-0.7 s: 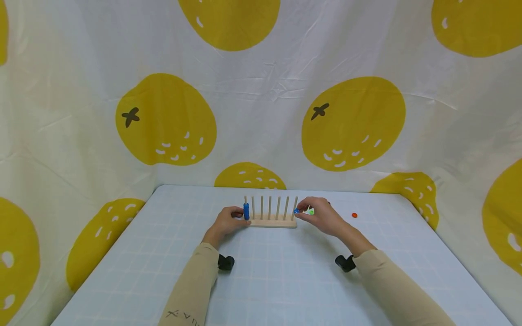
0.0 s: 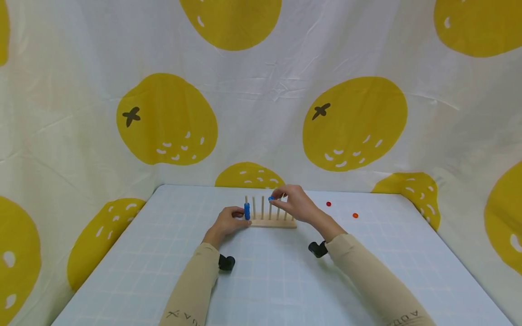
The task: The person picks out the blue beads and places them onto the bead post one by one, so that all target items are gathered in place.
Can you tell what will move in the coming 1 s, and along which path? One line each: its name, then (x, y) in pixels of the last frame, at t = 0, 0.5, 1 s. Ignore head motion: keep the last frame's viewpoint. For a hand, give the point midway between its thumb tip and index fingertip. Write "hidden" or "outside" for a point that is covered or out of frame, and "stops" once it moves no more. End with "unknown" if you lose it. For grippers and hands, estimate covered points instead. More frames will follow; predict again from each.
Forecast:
small blue bead: (271, 198) (257, 194) (248, 194)
right hand: (269, 203) (254, 198) (246, 197)

